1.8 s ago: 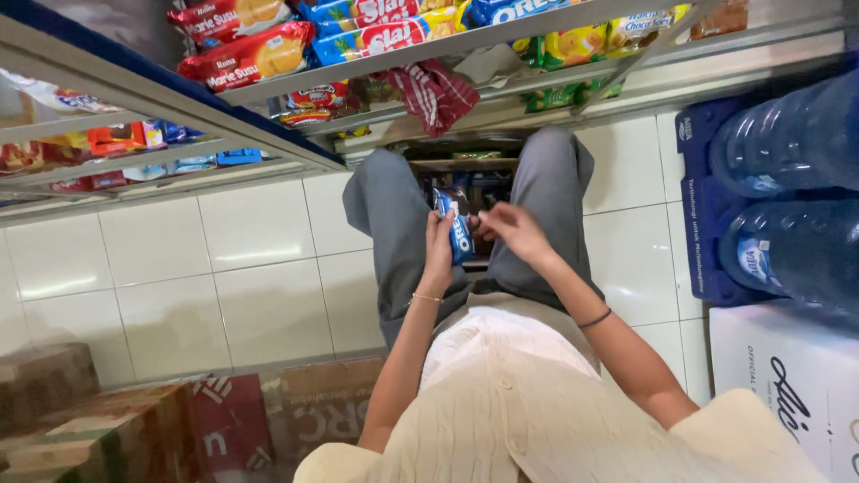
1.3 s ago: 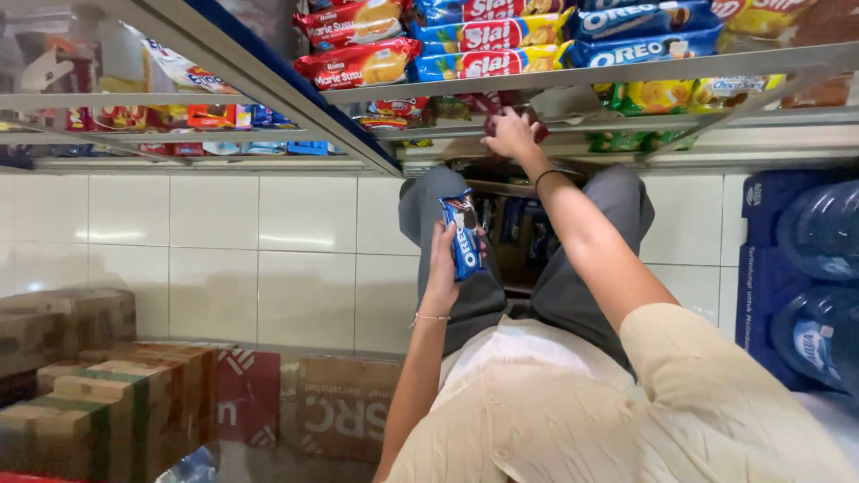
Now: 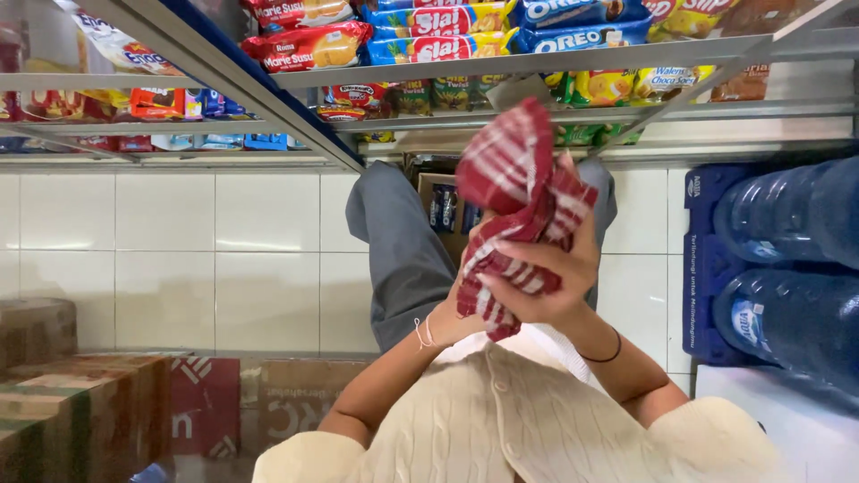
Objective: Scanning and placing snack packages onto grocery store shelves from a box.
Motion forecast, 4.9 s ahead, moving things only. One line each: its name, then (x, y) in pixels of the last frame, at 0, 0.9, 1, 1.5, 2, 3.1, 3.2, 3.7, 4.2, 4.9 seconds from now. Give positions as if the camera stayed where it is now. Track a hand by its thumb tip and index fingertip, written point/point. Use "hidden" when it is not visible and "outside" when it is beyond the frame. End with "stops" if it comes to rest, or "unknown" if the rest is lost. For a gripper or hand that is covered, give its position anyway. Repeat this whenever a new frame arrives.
blue Oreo cookie pack: hidden hidden (511, 267) (508, 233) (503, 260) (447, 276) (444, 282) (501, 289) (506, 301) (459, 230)
red and white checked cloth: (521, 208) (526, 235) (536, 232) (491, 211) (481, 231) (520, 297) (520, 300) (496, 278) (517, 274) (496, 238)
left hand: (531, 281)/(520, 232) (525, 279)/(523, 233) (528, 275)/(519, 228) (503, 246)/(482, 229) (512, 267)/(488, 235) (481, 321)/(485, 262) (460, 316)/(471, 261) (518, 308)/(517, 269) (510, 286)/(517, 250) (438, 244)/(476, 198)
right hand: (488, 273)/(512, 231) (530, 233)/(565, 214) (546, 222)/(581, 202) (504, 286)/(522, 222) (498, 295)/(528, 220) (499, 273)/(506, 257) (509, 278)/(519, 264) (520, 333)/(507, 242) (524, 295)/(533, 249) (471, 289)/(514, 240)

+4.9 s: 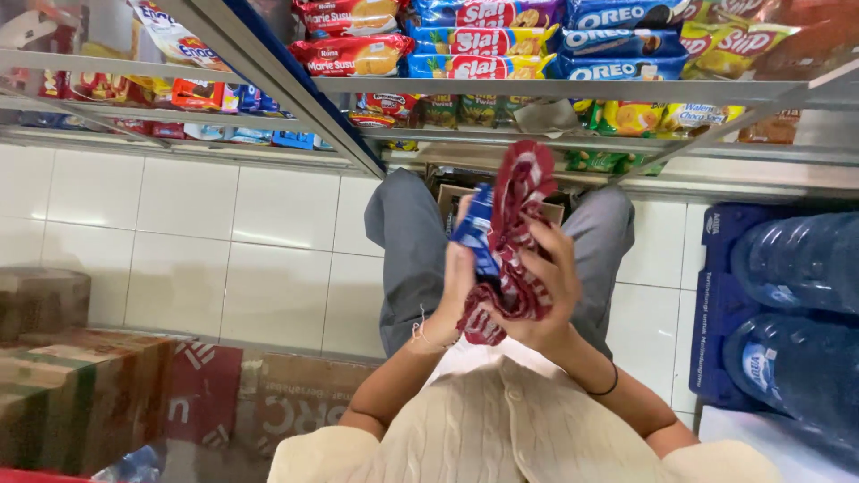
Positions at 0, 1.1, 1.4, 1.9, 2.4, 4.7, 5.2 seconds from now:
blue Oreo cookie pack: (478, 233) (471, 234) (468, 213) (500, 204) (513, 196) (499, 215) (526, 195)
red and white checked cloth: (518, 241) (501, 191) (502, 122) stops
left hand: (457, 245)/(497, 204) (486, 236)/(457, 202) (468, 211)/(459, 203) (502, 209)/(491, 194) (516, 205)/(505, 181) (483, 201)/(496, 187) (528, 226)/(516, 178)
right hand: (483, 293)/(531, 248) (526, 156)/(506, 158) (531, 132)/(530, 127) (808, 28)/(836, 24) unknown

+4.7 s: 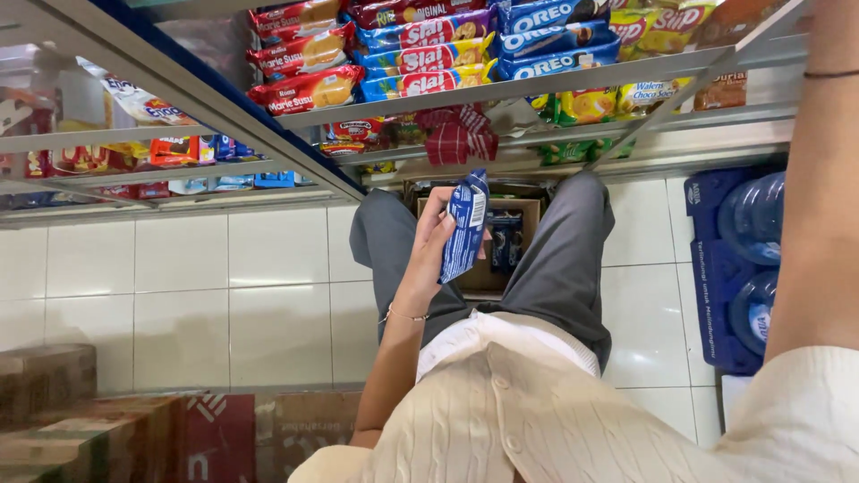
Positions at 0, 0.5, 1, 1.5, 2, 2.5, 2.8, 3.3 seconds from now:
blue Oreo cookie pack: (464, 225) (483, 203) (528, 186) (534, 55) outside outside outside outside
left hand: (450, 214)/(462, 198) (497, 230)/(476, 187) (503, 216)/(474, 165) (494, 81)/(474, 43) outside outside outside (431, 146)/(379, 119)

